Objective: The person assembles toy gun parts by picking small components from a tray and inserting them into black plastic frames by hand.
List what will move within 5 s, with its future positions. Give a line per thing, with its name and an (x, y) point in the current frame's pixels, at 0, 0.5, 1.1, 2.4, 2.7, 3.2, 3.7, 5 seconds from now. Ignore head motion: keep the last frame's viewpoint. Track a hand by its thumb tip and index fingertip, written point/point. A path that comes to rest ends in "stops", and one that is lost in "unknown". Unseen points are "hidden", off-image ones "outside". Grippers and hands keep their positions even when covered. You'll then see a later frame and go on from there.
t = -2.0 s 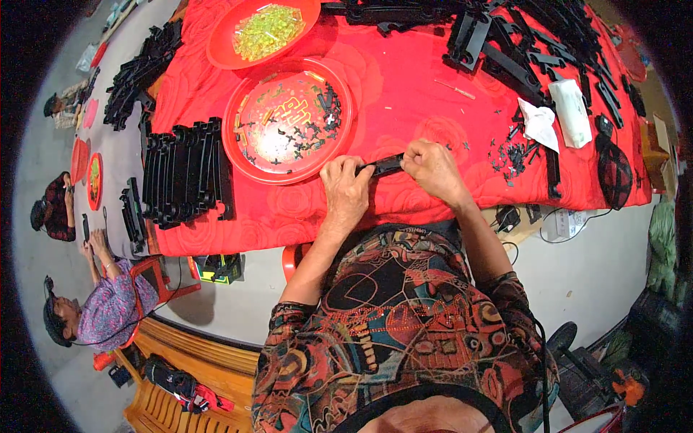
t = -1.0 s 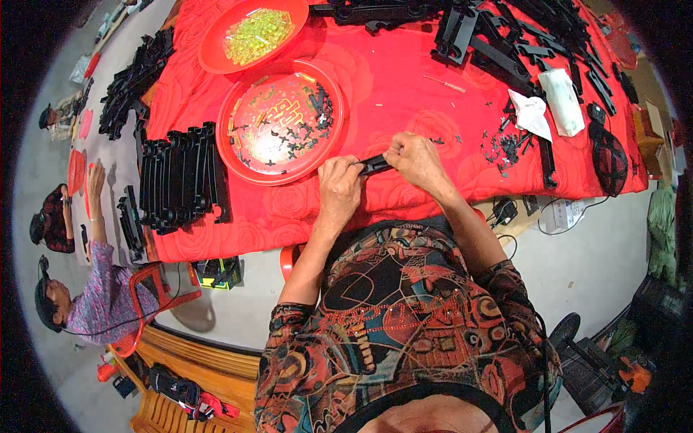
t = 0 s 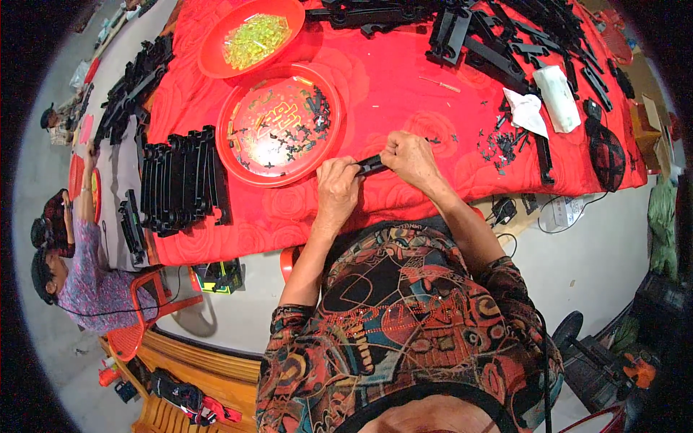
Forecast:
long black plastic frame: (371, 166) (370, 165) (374, 164) (377, 162) (377, 161) (378, 161) (389, 158) (388, 159)
left hand: (357, 177)/(357, 167) (353, 179)/(364, 164) (354, 180)/(365, 166) (352, 181)/(363, 167) (354, 180)/(365, 165) (362, 175)/(375, 161) stops
right hand: (385, 152)/(396, 152) (385, 155)/(395, 153) (386, 155)/(394, 155) (385, 155)/(394, 151) (385, 155)/(394, 148) (387, 153)/(396, 149) (443, 112)/(432, 102) (408, 123)/(397, 122)

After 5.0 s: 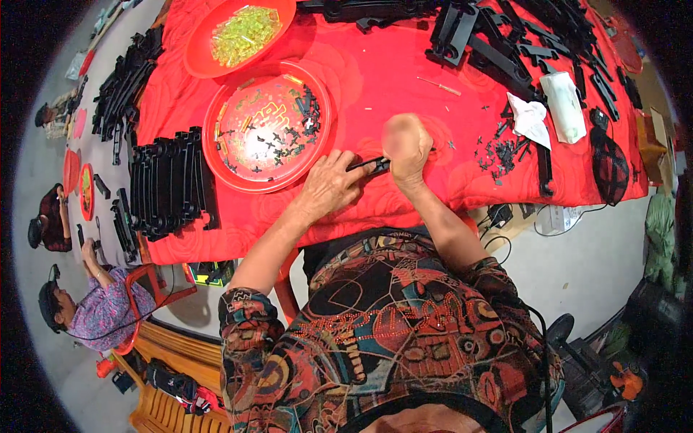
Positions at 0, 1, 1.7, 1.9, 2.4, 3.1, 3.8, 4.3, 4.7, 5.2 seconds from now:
long black plastic frame: (379, 166) (371, 169) (371, 167) (369, 166) (370, 169) (379, 166) (378, 169) (383, 145) (373, 165) (378, 166)
left hand: (354, 186)/(370, 166) (358, 186)/(363, 171) (357, 186)/(362, 170) (357, 181)/(360, 167) (301, 179)/(298, 173) (361, 179)/(363, 170) (362, 181)/(365, 169) (375, 163)/(371, 143) (357, 168)/(362, 157) (362, 183)/(364, 172)
right hand: (401, 128)/(390, 126) (386, 135)/(374, 134) (383, 141)/(370, 137) (410, 129)/(397, 123) (454, 147)/(445, 141) (440, 148)/(432, 144) (402, 186)/(414, 169) (385, 195)/(392, 188) (455, 149)/(444, 135) (427, 128)/(409, 133)

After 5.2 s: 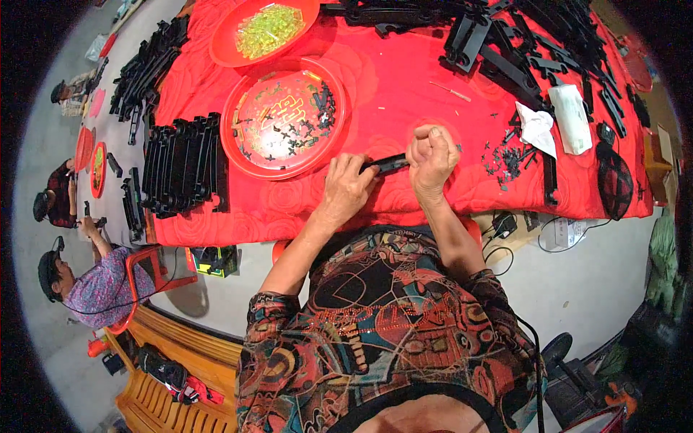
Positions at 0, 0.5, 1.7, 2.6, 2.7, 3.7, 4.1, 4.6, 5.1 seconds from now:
long black plastic frame: (388, 165) (382, 168) (352, 166) (152, 167) (152, 165) hidden hidden hidden hidden
thin metal hand tool: hidden hidden (435, 158) (416, 185) (416, 184) (413, 193) (414, 195) hidden hidden
left hand: (371, 180)/(374, 169) (370, 179)/(372, 172) (332, 187)/(330, 181) (158, 166)/(146, 164) (161, 162)/(150, 159) (300, 92)/(300, 86) (307, 88)/(300, 83) (290, 119)/(286, 111) (293, 125)/(288, 116)
right hand: (436, 129)/(419, 133) (428, 130)/(412, 136) (479, 127)/(464, 134) (442, 137)/(432, 143) (440, 137)/(430, 143) (426, 146)/(419, 152) (425, 147)/(420, 153) (405, 23)/(406, 17) (394, 26)/(392, 21)

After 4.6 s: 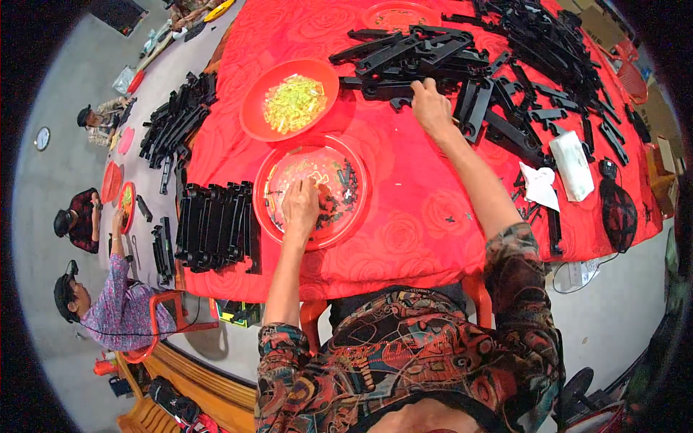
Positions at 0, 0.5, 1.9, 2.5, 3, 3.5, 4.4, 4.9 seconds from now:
long black plastic frame: hidden hidden (401, 232) (403, 232) (402, 237) (394, 242) stops
thin metal hand tool: hidden hidden hidden (468, 221) (457, 234) (409, 257) (416, 237) (411, 245)
left hand: (316, 190)/(312, 183) (320, 198)/(314, 190) (325, 189)/(324, 186) (316, 199)/(308, 199) (362, 223)/(359, 219) (383, 237)/(381, 232) (391, 248)/(387, 242) (371, 254)/(371, 241)
right hand: (415, 95)/(416, 89) (405, 99)/(404, 94) (449, 210)/(447, 206) (449, 207)/(446, 205) (441, 216)/(439, 212) (407, 249)/(411, 239) stops

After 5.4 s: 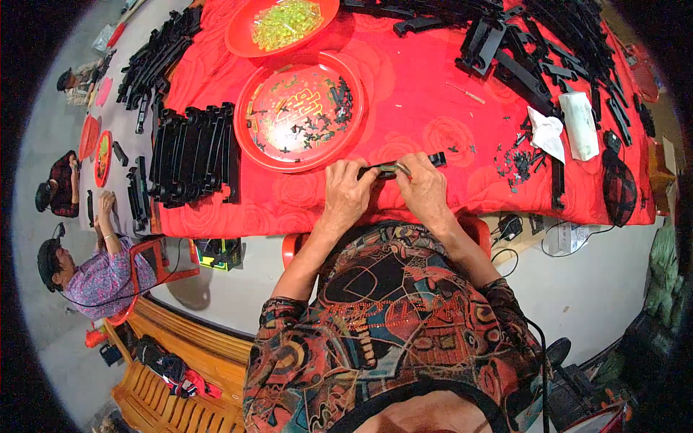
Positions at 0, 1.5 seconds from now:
thin metal hand tool: (403, 169) (471, 153)
right hand: (401, 171)/(403, 165) (447, 149)/(432, 145)

